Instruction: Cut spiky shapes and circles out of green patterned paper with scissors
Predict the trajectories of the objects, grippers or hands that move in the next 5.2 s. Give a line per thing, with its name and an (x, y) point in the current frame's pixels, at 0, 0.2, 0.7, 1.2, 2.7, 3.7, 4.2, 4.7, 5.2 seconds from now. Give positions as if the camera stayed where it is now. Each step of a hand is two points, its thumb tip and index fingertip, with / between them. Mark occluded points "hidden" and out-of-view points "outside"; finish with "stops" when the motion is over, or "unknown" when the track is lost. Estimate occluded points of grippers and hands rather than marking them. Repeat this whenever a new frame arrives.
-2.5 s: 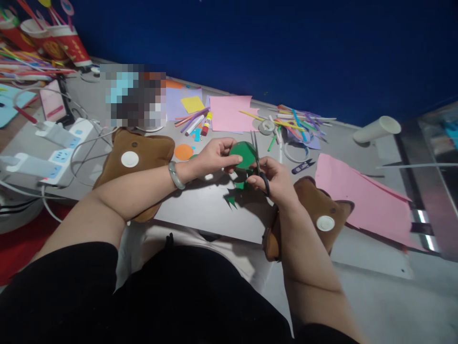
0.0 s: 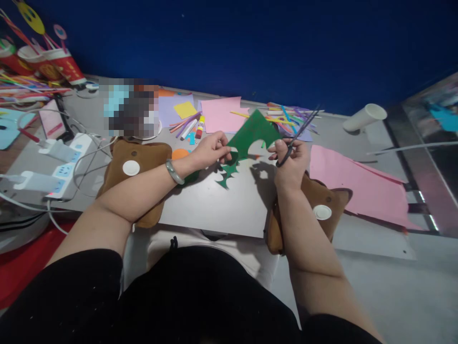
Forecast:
black-handled scissors: (294, 140) (289, 138) (286, 139) (282, 142) (256, 151) (252, 161) stops
green patterned paper sheet: (247, 137) (226, 112) (237, 114) (234, 123) (217, 116) (229, 130) stops
left hand: (231, 149)/(225, 146) (225, 132)/(221, 135) (234, 142)/(237, 147) (237, 152)/(231, 147) (226, 133)/(225, 140) (240, 152)/(239, 155) (242, 152)/(240, 157) (245, 153)/(240, 156) (246, 155)/(242, 153)
right hand: (276, 137)/(284, 142) (270, 139)/(279, 144) (259, 146)/(274, 142) (257, 152)/(268, 146) (239, 166)/(250, 158) (235, 169)/(246, 164) (238, 166)/(246, 163) (240, 165)/(246, 164) (242, 167)/(248, 164)

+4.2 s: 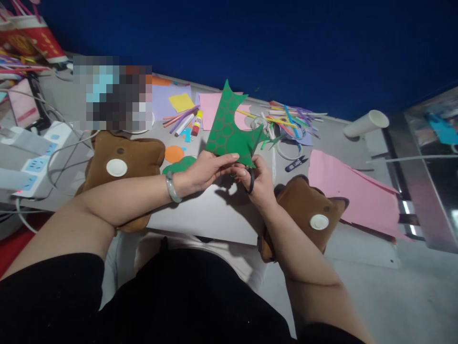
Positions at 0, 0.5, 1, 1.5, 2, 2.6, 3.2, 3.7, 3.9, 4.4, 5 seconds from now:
black-handled scissors: (252, 166) (253, 165) (255, 164) (256, 163) (257, 162) (258, 161) (257, 158) stops
right hand: (235, 170)/(244, 166) (238, 169)/(244, 167) (239, 171)/(245, 167) (239, 173)/(247, 168) (236, 174)/(249, 168) (236, 175)/(250, 167) (237, 175)/(253, 168) (238, 175)/(253, 168) (238, 176)/(253, 167) (239, 175)/(253, 167) (235, 177)/(250, 164)

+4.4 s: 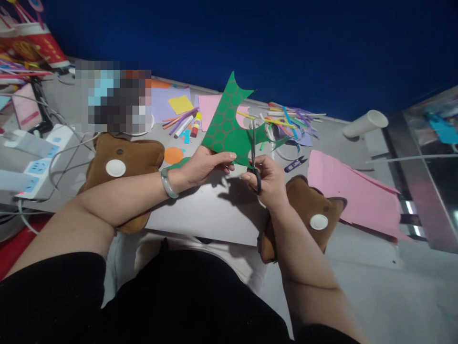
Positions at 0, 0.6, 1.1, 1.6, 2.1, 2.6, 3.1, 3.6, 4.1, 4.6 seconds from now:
left hand: (242, 154)/(231, 157) (238, 156)/(230, 163) (242, 159)/(231, 164) (241, 158)/(231, 163) (238, 158)/(230, 161) (237, 156)/(230, 158) (245, 152)/(230, 161) (249, 157)/(232, 164) (247, 157)/(228, 167) (247, 156)/(225, 166)

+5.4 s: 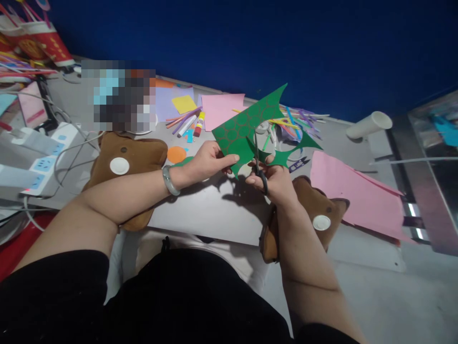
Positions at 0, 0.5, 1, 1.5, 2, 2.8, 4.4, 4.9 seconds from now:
green patterned paper sheet: (243, 131) (243, 131) (243, 131) (245, 133) (246, 133) (242, 135) hidden (248, 141)
left hand: (252, 159)/(232, 165) (251, 158)/(231, 165) (250, 156)/(231, 162) (247, 161)/(227, 168) (239, 160)/(226, 165) (250, 158)/(223, 162) unknown
right hand: (238, 178)/(256, 172) (242, 180)/(262, 168) (243, 180)/(262, 170) (241, 182)/(254, 169) (244, 184)/(255, 170) (240, 184)/(253, 173) (239, 183)/(253, 162) (236, 185)/(247, 171)

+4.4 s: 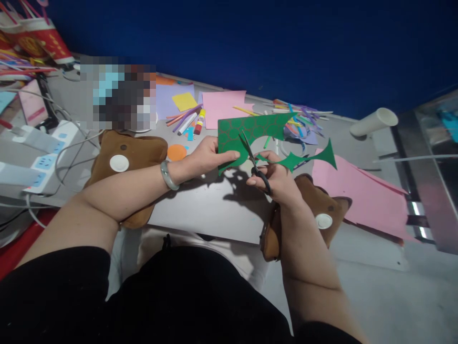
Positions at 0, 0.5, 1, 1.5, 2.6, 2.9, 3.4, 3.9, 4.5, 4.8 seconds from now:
right hand: (240, 181)/(254, 159) (237, 183)/(248, 169) (241, 188)/(249, 167) (242, 188)/(249, 170) (240, 188)/(248, 170) (238, 187)/(248, 170) (241, 189)/(250, 168) (243, 189)/(251, 166) (239, 187)/(252, 171) (238, 183)/(248, 168)

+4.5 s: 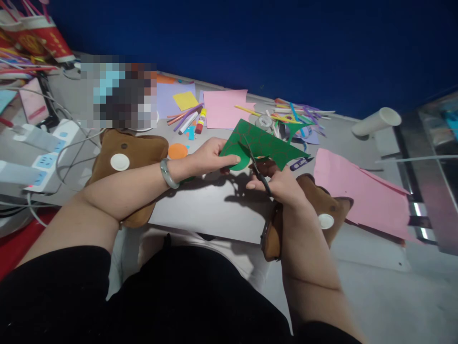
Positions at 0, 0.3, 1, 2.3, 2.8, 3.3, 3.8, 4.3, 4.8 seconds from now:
black-handled scissors: (254, 163) (254, 163) (280, 154) (307, 140) (308, 151) (262, 159) (241, 162) (247, 159) (248, 160)
green patterned paper sheet: (256, 144) (254, 141) (242, 122) (263, 139) (245, 134) (235, 125) (240, 125) (246, 136) (248, 138)
left hand: (248, 162)/(227, 165) (249, 157)/(230, 163) (230, 137)/(225, 134) (242, 153)/(234, 148) (234, 137)/(224, 144) (230, 121)/(220, 132) (230, 127)/(224, 136) (239, 140)/(230, 152) (241, 144)/(235, 159)
right hand: (240, 187)/(253, 171) (239, 183)/(250, 167) (263, 166)/(269, 156) (275, 147)/(292, 146) (271, 156)/(291, 149) (240, 172)/(254, 163) (230, 179)/(239, 176) (236, 170)/(242, 169) (236, 171)/(245, 169)

